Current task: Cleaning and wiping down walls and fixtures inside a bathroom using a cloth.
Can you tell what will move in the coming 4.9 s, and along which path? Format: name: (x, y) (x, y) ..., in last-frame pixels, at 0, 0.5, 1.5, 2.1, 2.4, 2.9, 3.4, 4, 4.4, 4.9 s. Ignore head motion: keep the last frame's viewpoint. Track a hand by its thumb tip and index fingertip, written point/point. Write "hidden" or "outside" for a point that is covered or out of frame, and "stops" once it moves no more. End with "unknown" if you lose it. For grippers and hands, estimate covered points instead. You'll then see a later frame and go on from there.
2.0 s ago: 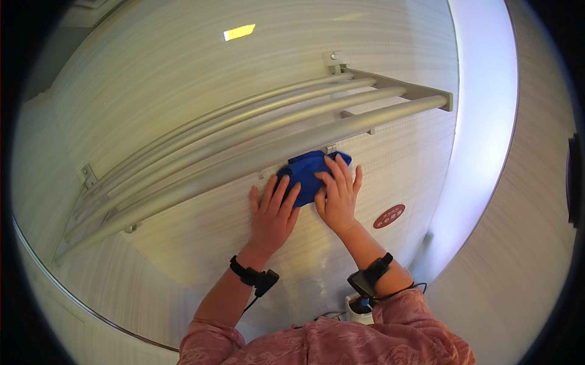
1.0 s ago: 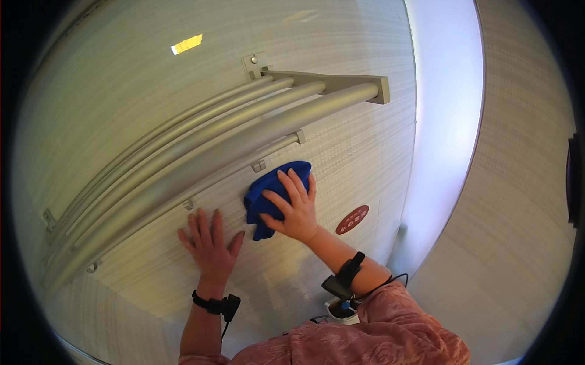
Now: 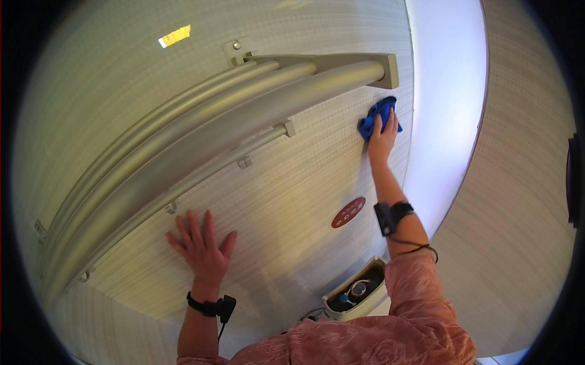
blue cleaning cloth: (379, 119) (348, 150) (271, 209) (247, 237) (202, 230) (188, 262) (153, 278) (157, 286) (173, 295) (201, 291)
left hand: (233, 233)/(206, 212) (232, 233)/(206, 213) (255, 246)/(244, 228) (249, 264)/(231, 245) (211, 258)/(191, 242) (199, 286)/(183, 271) (167, 296)/(148, 289) (172, 301)/(156, 300) (186, 308)/(172, 306) (220, 306)/(197, 299)
right hand: (376, 118)/(391, 109) (341, 154)/(356, 133) (262, 220)/(262, 200) (240, 253)/(235, 237) (203, 248)/(190, 235) (193, 277)/(184, 267) (163, 293)/(149, 286) (170, 303)/(157, 298) (189, 309)/(174, 306) (212, 303)/(196, 299)

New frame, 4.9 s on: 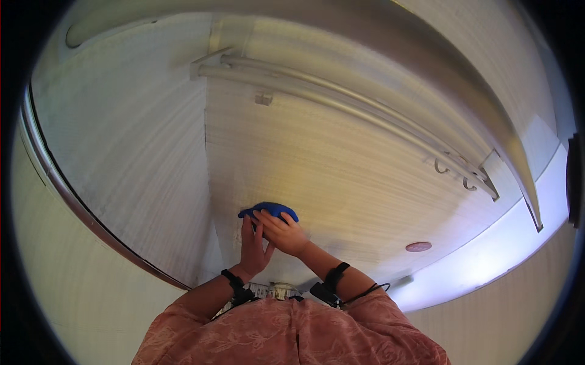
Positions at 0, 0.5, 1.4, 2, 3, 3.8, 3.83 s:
blue cleaning cloth: (269, 215) (288, 206) (350, 225) (376, 226) (422, 231) (395, 248) (391, 249)
left hand: (272, 240)/(258, 219) (282, 231)/(283, 211) (324, 246)/(342, 234) (323, 221)/(336, 202) (317, 212)/(329, 195) unknown
right hand: (269, 232)/(257, 218) (278, 222)/(276, 205) (336, 234)/(349, 220) (363, 234)/(380, 221) (415, 228)/(430, 226) (395, 247)/(404, 248) (390, 248)/(399, 249)

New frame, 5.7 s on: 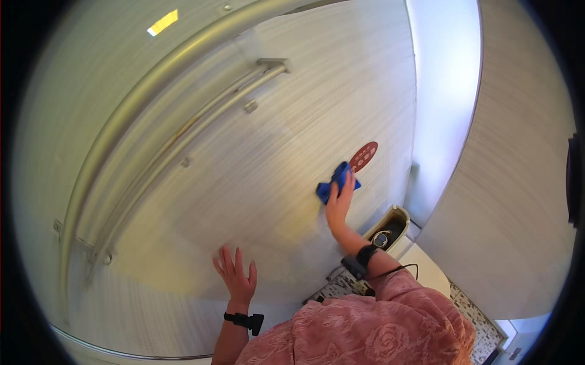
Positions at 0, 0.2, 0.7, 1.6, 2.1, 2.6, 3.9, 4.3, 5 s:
blue cleaning cloth: (338, 183) (342, 182) (275, 241) (280, 257) (260, 265) (319, 231) (330, 234) (341, 220) (371, 188)
left hand: (252, 265)/(238, 250) (249, 281)/(230, 269) (237, 291)/(217, 286) (235, 286)/(222, 281) (238, 283)/(227, 279) (240, 282)/(230, 277) (219, 248)/(203, 238) (219, 250)/(203, 240) (221, 249)/(208, 239)
right hand: (333, 185)/(347, 173) (337, 180)/(352, 172) (285, 245)/(267, 248) (288, 265)/(282, 265) (267, 276)/(258, 276) (326, 241)/(316, 243) (333, 228)/(339, 230) (346, 214)/(354, 214) (373, 183)/(381, 179)

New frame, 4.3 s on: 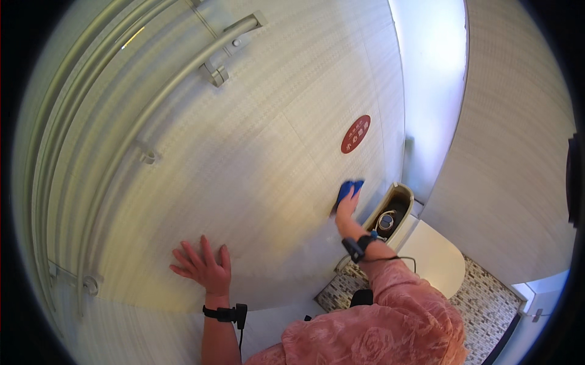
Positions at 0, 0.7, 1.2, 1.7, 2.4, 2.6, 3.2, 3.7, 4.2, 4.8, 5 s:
blue cleaning cloth: (347, 194) (372, 154) (365, 132) (337, 146) (144, 167) (116, 222) (226, 66) (108, 249) (91, 278) (162, 147) (245, 41)
left hand: (221, 247)/(201, 236) (224, 245)/(206, 234) (227, 243)/(210, 232) (233, 251)/(212, 235) (106, 258)/(83, 249) (101, 257)/(84, 247) (99, 261)/(86, 258) (108, 284)/(79, 278) (102, 317)/(85, 307) (82, 264)/(87, 272) (79, 259)/(85, 269)
right hand: (352, 187)/(359, 187) (374, 147)/(380, 143) (370, 128)/(374, 124) (340, 139)/(345, 131) (127, 164)/(109, 126) (96, 223)/(84, 196) (200, 45)/(224, 39) (86, 246)/(86, 221) (90, 292)/(83, 283) (142, 143)/(142, 107) (212, 29)/(213, 11)

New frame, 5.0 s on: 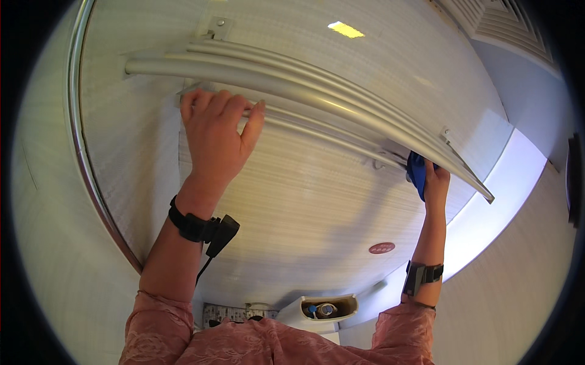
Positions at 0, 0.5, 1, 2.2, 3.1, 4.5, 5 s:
blue cleaning cloth: (419, 173) (264, 129) (378, 154) (289, 155) (289, 133) (325, 148) (247, 130)
left hand: (259, 105)/(246, 113) (239, 112)/(238, 102) (247, 111)/(242, 102) (243, 115)/(246, 98) (253, 117)/(253, 107) (221, 125)/(219, 107) (219, 128)/(228, 112)
right hand: (420, 156)/(425, 146) (269, 94)/(272, 83) (381, 131)/(386, 115) (273, 171)/(259, 158) (269, 121)/(273, 101) (312, 140)/(323, 118) (220, 122)/(222, 99)

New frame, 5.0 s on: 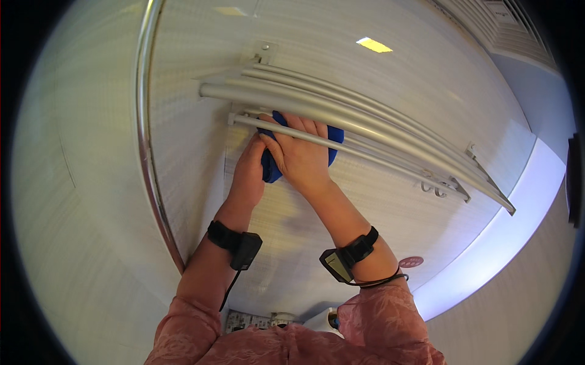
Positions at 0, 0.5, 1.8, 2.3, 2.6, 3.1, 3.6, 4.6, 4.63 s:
blue cleaning cloth: (294, 146) (338, 180) (286, 273) (267, 247) (261, 256) (210, 179) (235, 160) (244, 179) (245, 180)
left hand: (267, 142)/(275, 127) (277, 134)/(287, 129) (238, 244)/(228, 239) (245, 250)/(237, 243) (236, 265)/(235, 256) (187, 213)/(153, 184) (208, 221)/(187, 191) (217, 233)/(203, 202) (216, 233)/(202, 203)
right hand: (269, 137)/(271, 116) (322, 184)/(326, 164) (285, 287)/(275, 283) (264, 265)/(253, 258) (257, 268)/(245, 261) (207, 178)/(226, 147) (235, 144)/(245, 120) (240, 159)/(251, 136) (242, 158)/(252, 136)

